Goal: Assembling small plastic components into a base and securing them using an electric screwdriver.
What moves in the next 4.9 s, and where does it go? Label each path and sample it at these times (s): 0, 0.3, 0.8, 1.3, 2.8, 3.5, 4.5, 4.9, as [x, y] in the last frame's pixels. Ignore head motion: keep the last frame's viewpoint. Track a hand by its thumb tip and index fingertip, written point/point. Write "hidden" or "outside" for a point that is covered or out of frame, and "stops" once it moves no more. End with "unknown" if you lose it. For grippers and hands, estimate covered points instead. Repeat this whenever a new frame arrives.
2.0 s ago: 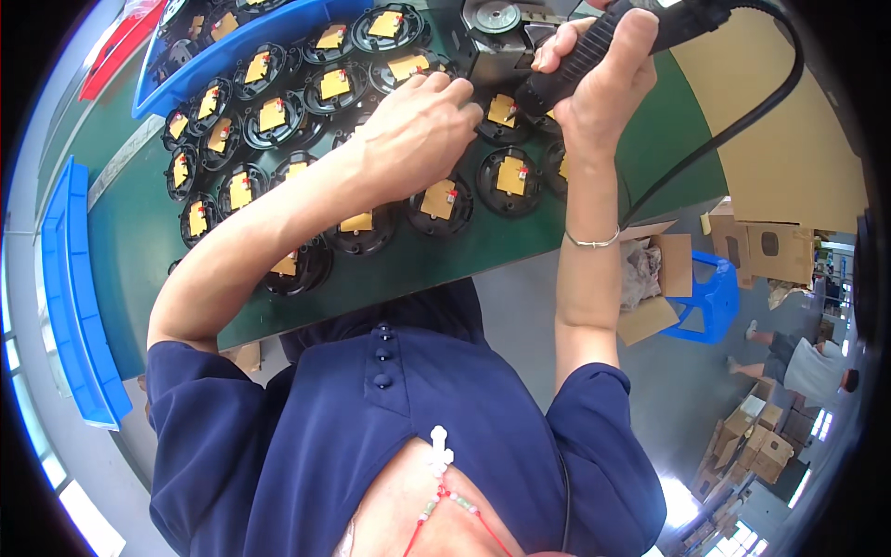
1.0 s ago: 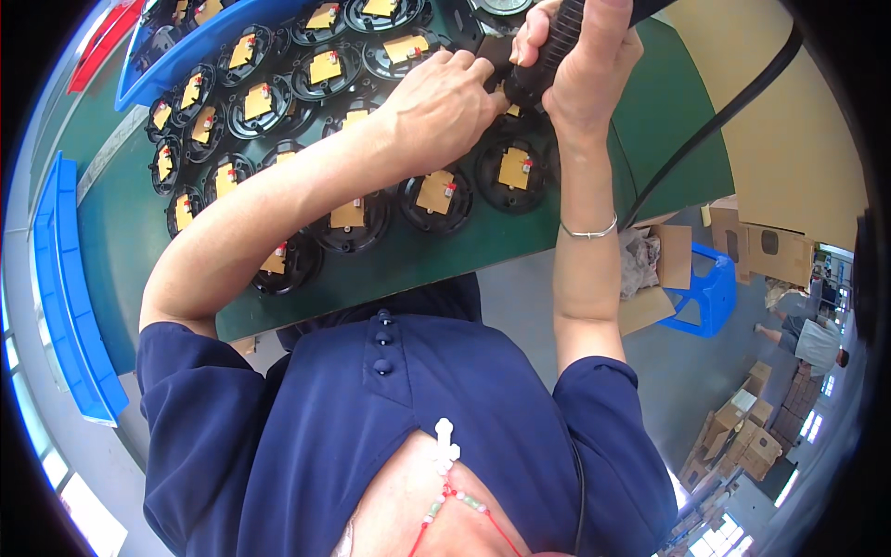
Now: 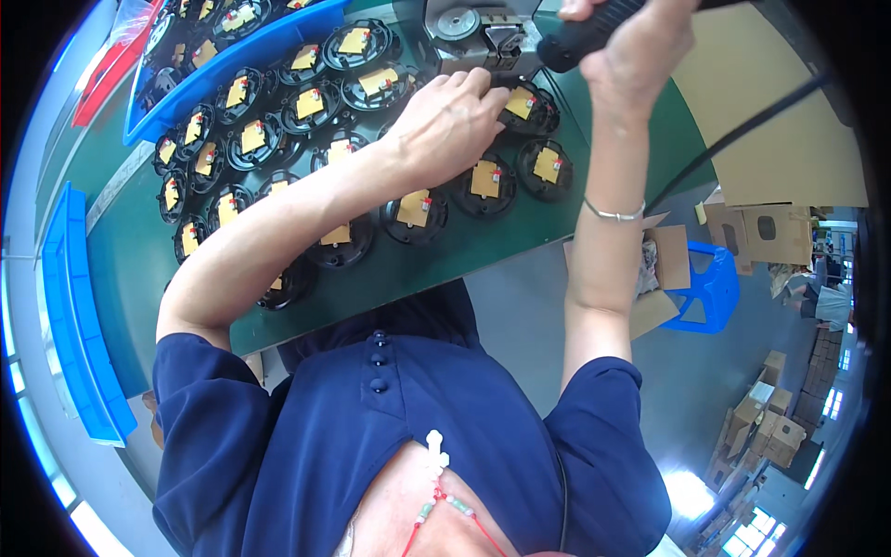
black electric screwdriver: [606, 25] [713, 79] [687, 108] [528, 88] outside [642, 39] [582, 41] [705, 45]
round black base with yellow plate: [525, 106] [536, 110] [408, 191] [408, 198] stops
left hand: [493, 126]/[499, 101] [508, 129]/[518, 104] [395, 229]/[401, 206] [412, 229]/[402, 178] [411, 235]/[407, 176] [501, 145]/[509, 111] [519, 134]/[518, 120] [527, 139]/[524, 123]
right hand: outside [780, 87]/[708, 22] [784, 152]/[678, 46] [686, 22]/[488, 0] unknown

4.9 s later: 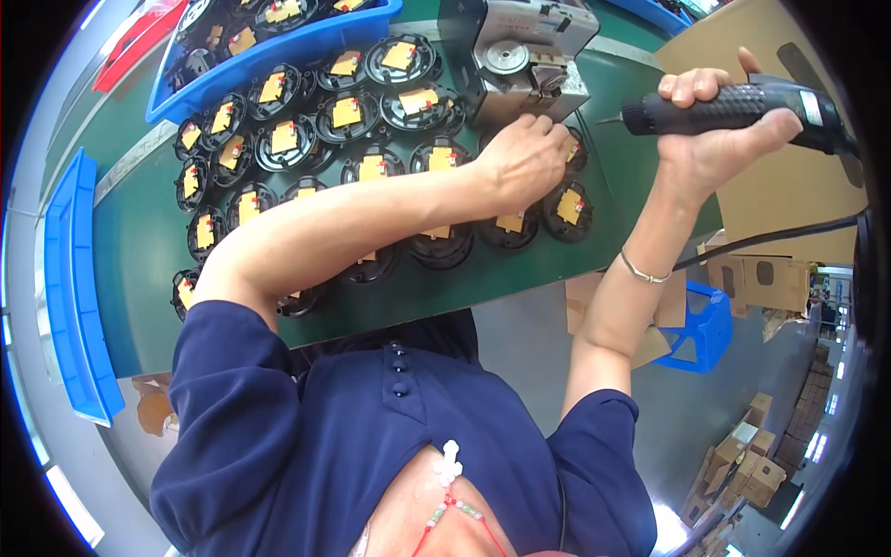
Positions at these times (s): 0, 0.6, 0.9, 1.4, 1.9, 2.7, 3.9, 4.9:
black electric screwdriver: [731, 109] [667, 31] [657, 52] [736, 153] [692, 123] [639, 107] [652, 34] [697, 107]
round black base with yellow plate: [401, 58] [407, 58] [406, 57] [563, 155] [569, 149] [573, 153] [568, 148] [568, 148]
round black base with yellow plate: [419, 103] [419, 103] [419, 103] [419, 103] [419, 103] [419, 103] [421, 104] [502, 144]
left hand: [548, 175]/[547, 159] [391, 82]/[407, 37] [387, 82]/[400, 47] [553, 187]/[554, 141] [563, 180]/[557, 138] [566, 180]/[557, 142] [389, 112]/[423, 62] [495, 169]/[497, 132]
right hand: [797, 139]/[723, 53] [713, 24]/outside [714, 36]/[650, 8] [795, 174]/[730, 95] [730, 115]/[680, 77] [676, 76]/[637, 61] [694, 7]/outside [753, 109]/[691, 59]

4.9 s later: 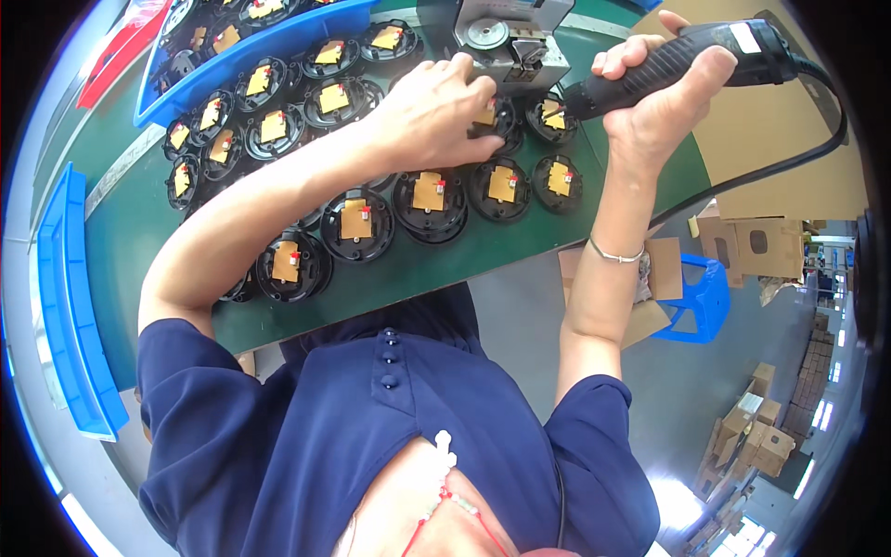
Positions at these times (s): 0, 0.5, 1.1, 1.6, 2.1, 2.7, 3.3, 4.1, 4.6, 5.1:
black electric screwdriver: [675, 65] [658, 69] [611, 60] [581, 42] [671, 23] outside [454, 2] outside [619, 10] [725, 127]
round black base with yellow plate: [487, 118] [505, 128] [509, 132] [511, 132] [513, 131] [499, 121] stops
round black base with yellow plate: [333, 99] [333, 99] [333, 99] [333, 99] [333, 99] hidden hidden hidden [336, 105] [557, 180]
left hand: [482, 143]/[481, 106] [507, 156]/[494, 113] [511, 159]/[498, 121] [511, 160]/[488, 125] [511, 162]/[504, 119] [385, 110]/[396, 88] [400, 116]/[402, 99] [410, 114]/[409, 90] [334, 128]/[332, 102] [521, 200]/[529, 189]
right hand: [729, 62]/[665, 21] [711, 62]/[642, 22] [653, 38]/[589, 20] [628, 27]/[551, 24] [736, 6]/outside outside outside outside outside [794, 149]/[726, 76]

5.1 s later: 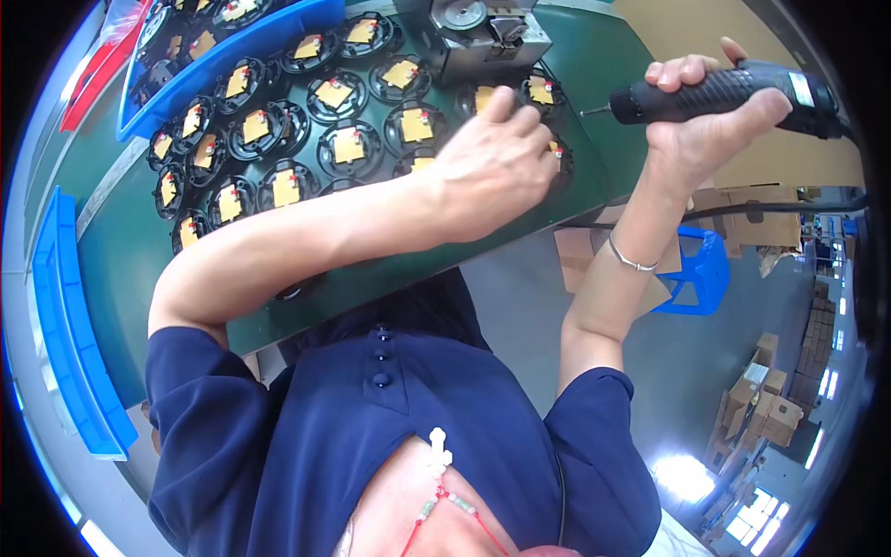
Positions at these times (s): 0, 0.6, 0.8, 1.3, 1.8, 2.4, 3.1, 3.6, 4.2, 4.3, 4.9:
black electric screwdriver: [717, 95] [684, 109] [675, 103] [647, 83] [705, 78] outside outside [325, 20] outside outside [619, 3]
round black base with yellow plate: [238, 82] [238, 82] [238, 82] [238, 82] [238, 82] [238, 82] [238, 82] [238, 82] [235, 84] [235, 84] [295, 70]
left hand: [513, 180]/[520, 168] [523, 175]/[541, 134] [524, 176]/[542, 143] [522, 179]/[535, 148] [530, 186]/[546, 153] [320, 111]/[317, 85] [340, 118]/[338, 93] [347, 115]/[340, 90] [300, 86]/[287, 44] [248, 91]/[234, 55] [300, 100]/[286, 64]
right hand: [789, 115]/[714, 44] [749, 111]/[678, 57] [724, 102]/[659, 57] [699, 75]/[625, 53] [759, 90]/[665, 31] outside outside outside outside outside outside

